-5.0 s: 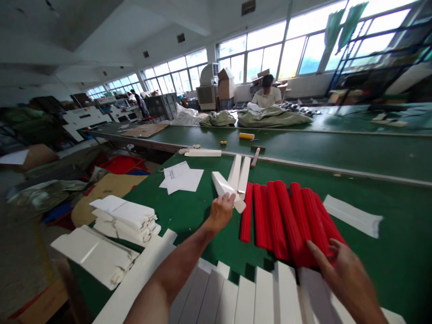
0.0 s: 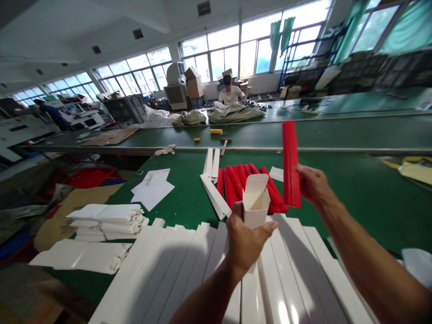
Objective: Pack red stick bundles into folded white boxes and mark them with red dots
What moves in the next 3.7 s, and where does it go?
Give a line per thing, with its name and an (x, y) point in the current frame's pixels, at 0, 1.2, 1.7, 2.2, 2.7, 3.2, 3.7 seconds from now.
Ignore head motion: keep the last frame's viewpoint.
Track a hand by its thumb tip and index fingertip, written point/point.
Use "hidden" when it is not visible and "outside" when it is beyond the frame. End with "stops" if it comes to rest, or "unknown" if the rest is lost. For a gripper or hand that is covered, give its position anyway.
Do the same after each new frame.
long white cardboard box: (254, 221) (270, 235) (269, 243) (272, 245) (279, 250) (270, 251) (270, 253)
red stick bundle: (291, 165) hidden (270, 220) (274, 219) hidden hidden hidden
left hand: (275, 222)/(256, 208) (297, 242)/(257, 207) (290, 242)/(242, 207) (274, 237)/(264, 208) (271, 226)/(269, 201) (276, 221)/(278, 200) (276, 226)/(285, 213)

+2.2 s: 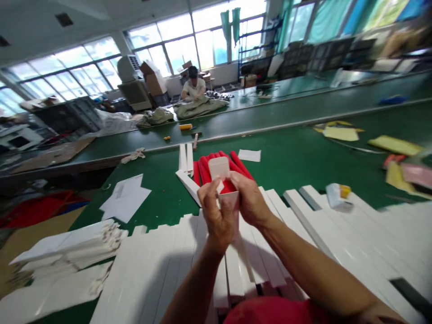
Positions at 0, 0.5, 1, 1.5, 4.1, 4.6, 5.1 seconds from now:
left hand: (228, 200)/(220, 181) (222, 192)/(222, 174) (225, 187)/(227, 171) (226, 191)/(234, 179) (232, 191)/(237, 179) (240, 191)/(240, 176) (243, 193)/(242, 174)
right hand: (232, 177)/(224, 181) (239, 180)/(227, 179) (216, 200)/(221, 169) (216, 204)/(220, 169) unknown

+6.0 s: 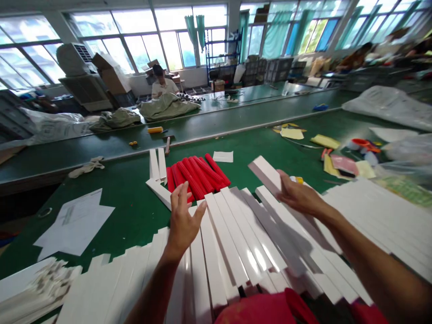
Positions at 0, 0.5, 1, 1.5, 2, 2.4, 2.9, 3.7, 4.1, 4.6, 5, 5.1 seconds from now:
long white cardboard box: (161, 193) (169, 197) (160, 184) (181, 188) (208, 197) (215, 202) (218, 202) (211, 214) (211, 213) (214, 218) stops
red stick bundle: (217, 169) (217, 169) (217, 169) (217, 169) (207, 151) (273, 80) (279, 55) (202, 185) (208, 192) hidden hidden hidden
left hand: (205, 201)/(190, 182) (165, 205)/(170, 190) (175, 187)/(171, 178) (194, 184)/(185, 192) (217, 191)/(207, 187) (225, 194)/(211, 191) (227, 200)/(210, 193) (227, 199)/(191, 185) (223, 206)/(204, 180) (206, 197)/(207, 181) (218, 197)/(217, 176) (216, 196)/(217, 177)

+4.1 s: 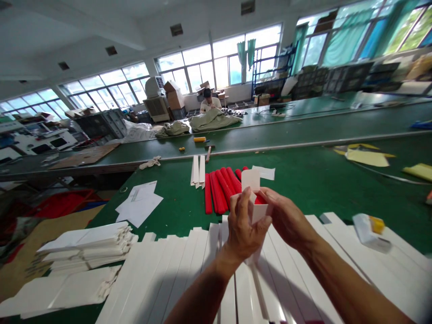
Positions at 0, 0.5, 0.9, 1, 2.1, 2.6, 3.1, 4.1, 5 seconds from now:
long white cardboard box: (255, 221) (258, 225) (259, 228) (258, 228) (259, 231) (273, 232) (271, 228) (260, 226) (259, 226)
left hand: (267, 217)/(250, 190) (253, 203)/(253, 191) (264, 207)/(264, 188) (262, 205)/(264, 189) (259, 213)/(272, 196) (261, 216)/(277, 204) (261, 219)/(269, 211) (260, 219)/(268, 207) (263, 217)/(262, 201)
right hand: (265, 193)/(253, 191) (266, 197)/(262, 196) (252, 218)/(263, 185) (250, 217)/(260, 185) (249, 219)/(256, 184) (389, 211)/(384, 211) (385, 226)/(383, 230) unknown

